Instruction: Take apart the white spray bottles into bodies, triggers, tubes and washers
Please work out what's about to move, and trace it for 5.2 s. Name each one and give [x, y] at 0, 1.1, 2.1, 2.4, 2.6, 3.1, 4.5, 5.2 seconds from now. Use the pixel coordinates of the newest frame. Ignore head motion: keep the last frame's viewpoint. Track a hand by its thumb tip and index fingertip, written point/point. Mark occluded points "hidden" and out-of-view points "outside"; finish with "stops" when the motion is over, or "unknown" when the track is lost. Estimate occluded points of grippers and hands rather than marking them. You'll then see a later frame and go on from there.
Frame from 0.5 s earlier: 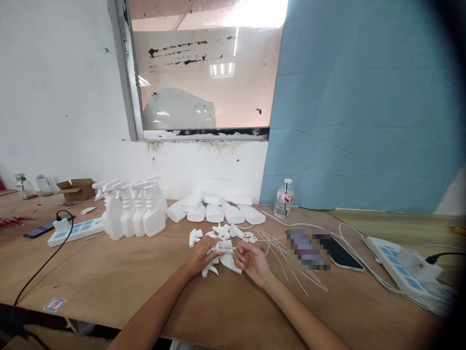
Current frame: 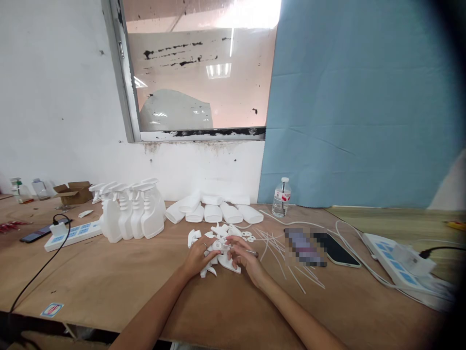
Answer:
small screwdriver: [243, 250] [243, 249] [236, 265] [236, 266] [237, 267] [251, 250] [260, 238] [261, 238]
white spray trigger head: [216, 247] [216, 247] [212, 245] [212, 245] [213, 244] [208, 240] [197, 254] [197, 254]
left hand: [218, 252]/[219, 240] [218, 252]/[218, 240] [215, 249]/[216, 238] [215, 249]/[216, 238] [216, 249]/[216, 238] [211, 243]/[212, 233] [185, 227]/[183, 221] [149, 224]/[141, 224]
right hand: [235, 245]/[229, 240] [239, 243]/[233, 243] [224, 261]/[215, 249] [224, 262]/[216, 250] [224, 262]/[217, 250] [241, 243]/[234, 235] [253, 234]/[251, 232] [256, 234]/[254, 234]

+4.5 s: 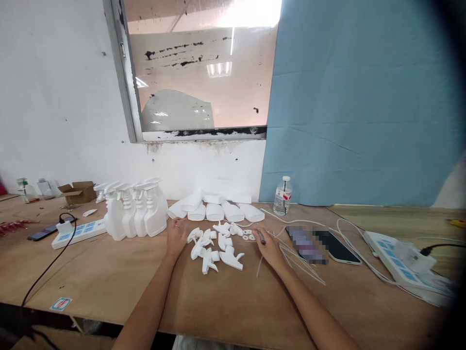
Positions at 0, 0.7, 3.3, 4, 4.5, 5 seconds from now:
small screwdriver: [261, 236] [262, 236] [267, 227] [269, 231] [276, 227] [274, 229]
white spray bottle body: [155, 218] [156, 216] [221, 231] [218, 232] [200, 203] [200, 202]
white spray trigger head: [149, 184] [150, 184] [252, 213] [256, 218] [262, 218] [262, 222]
left hand: [187, 225]/[185, 219] [152, 223]/[144, 222] [199, 235]/[207, 228] [200, 226]/[196, 220] [190, 201]/[191, 206] [204, 198]/[201, 203]
right hand: [254, 232]/[252, 230] [257, 232]/[255, 232] [257, 227]/[255, 228] [259, 237]/[256, 235] [264, 228]/[266, 227] [263, 231]/[262, 225]

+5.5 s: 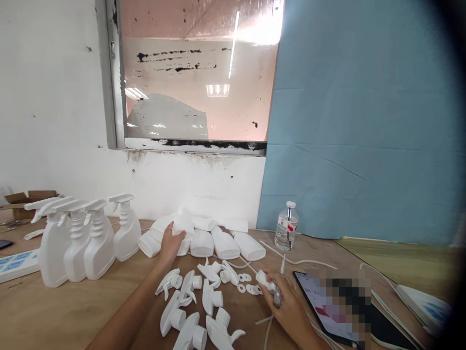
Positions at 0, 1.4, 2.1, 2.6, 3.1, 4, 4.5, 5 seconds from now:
small screwdriver: [280, 284] hidden hidden hidden [296, 279] outside outside outside
white spray trigger head: [265, 282] hidden hidden hidden [216, 347] [204, 331] [207, 339] [214, 347]
small white washer: hidden hidden hidden hidden hidden [207, 332] [213, 341] [212, 343]

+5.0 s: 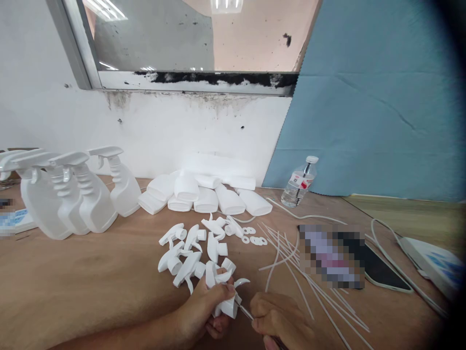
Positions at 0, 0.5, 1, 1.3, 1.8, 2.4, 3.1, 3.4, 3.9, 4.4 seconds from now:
small screwdriver: [258, 325] [278, 310] [265, 294] [253, 317] [245, 297] [282, 247] [294, 245] stops
white spray trigger head: [221, 294] [217, 291] [214, 292] [209, 281] stops
small white washer: [220, 291] [219, 292] [219, 294] [212, 280] [236, 256] [256, 236] [265, 240] stops
left hand: [234, 286]/[227, 288] [223, 272]/[210, 304] [223, 280]/[215, 300] [215, 270]/[217, 290] [217, 265]/[209, 293] [217, 264]/[217, 284] stops
right hand: [266, 330]/[256, 342] [264, 303]/[256, 314] [256, 287]/[247, 298] [239, 318]/[219, 301] [245, 309]/[229, 296] [270, 236]/[259, 229] [284, 232]/[272, 227] [286, 230]/[275, 229] [283, 231]/[273, 230] [281, 229]/[273, 233]

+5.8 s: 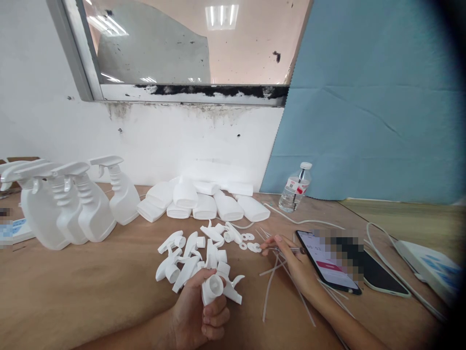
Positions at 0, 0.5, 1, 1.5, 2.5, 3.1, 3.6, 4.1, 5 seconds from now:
small screwdriver: [287, 249] [287, 249] [284, 251] [281, 253] [286, 257] [287, 256] [286, 256] [296, 258] [284, 263]
white spray trigger head: [212, 288] [212, 287] [212, 288] [213, 289] [201, 260] [194, 248] stops
white spray bottle body: [125, 202] [125, 202] [125, 202] [125, 202] [125, 202] [123, 203] [122, 203] [122, 199] [206, 235]
white spray trigger head: [107, 162] [107, 162] [107, 162] [107, 162] [107, 162] [108, 163] [109, 163] [114, 154] [277, 261]
left hand: [217, 271]/[216, 293] [217, 270]/[217, 293] [216, 271]/[216, 294] [216, 272]/[216, 294] [206, 297]/[210, 251] unknown
right hand: [277, 235]/[266, 245] [278, 235]/[265, 245] [271, 239]/[261, 246] [267, 242]/[257, 248] [270, 245]/[262, 253] [272, 245]/[263, 255] [272, 243]/[262, 255] [281, 242]/[270, 244] [268, 255]/[256, 257]

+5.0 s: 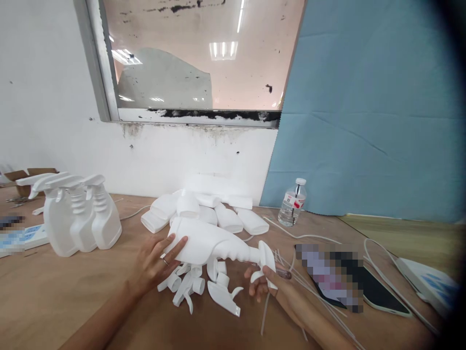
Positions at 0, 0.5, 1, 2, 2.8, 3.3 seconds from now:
small screwdriver: [278, 272] [286, 266] [323, 253] [309, 254] [266, 291] [251, 319]
white spray bottle body: [206, 243] [209, 248] [194, 229] [222, 210] [225, 217] [225, 217]
white spray trigger head: [266, 264] [274, 281] [302, 244] [300, 249] [232, 288] [221, 291]
thin translucent dip tube: hidden hidden [267, 232] [276, 215] [273, 282] [272, 274]
left hand: [179, 254]/[184, 241] [178, 256]/[187, 242] [171, 217]/[175, 217] [222, 219]/[214, 208] [236, 340]/[242, 318] [242, 335]/[253, 324]
right hand: [263, 265]/[253, 268] [262, 265]/[260, 264] [299, 246]/[306, 247] [291, 245]/[297, 235] [247, 310]/[251, 297] [240, 343]/[224, 341]

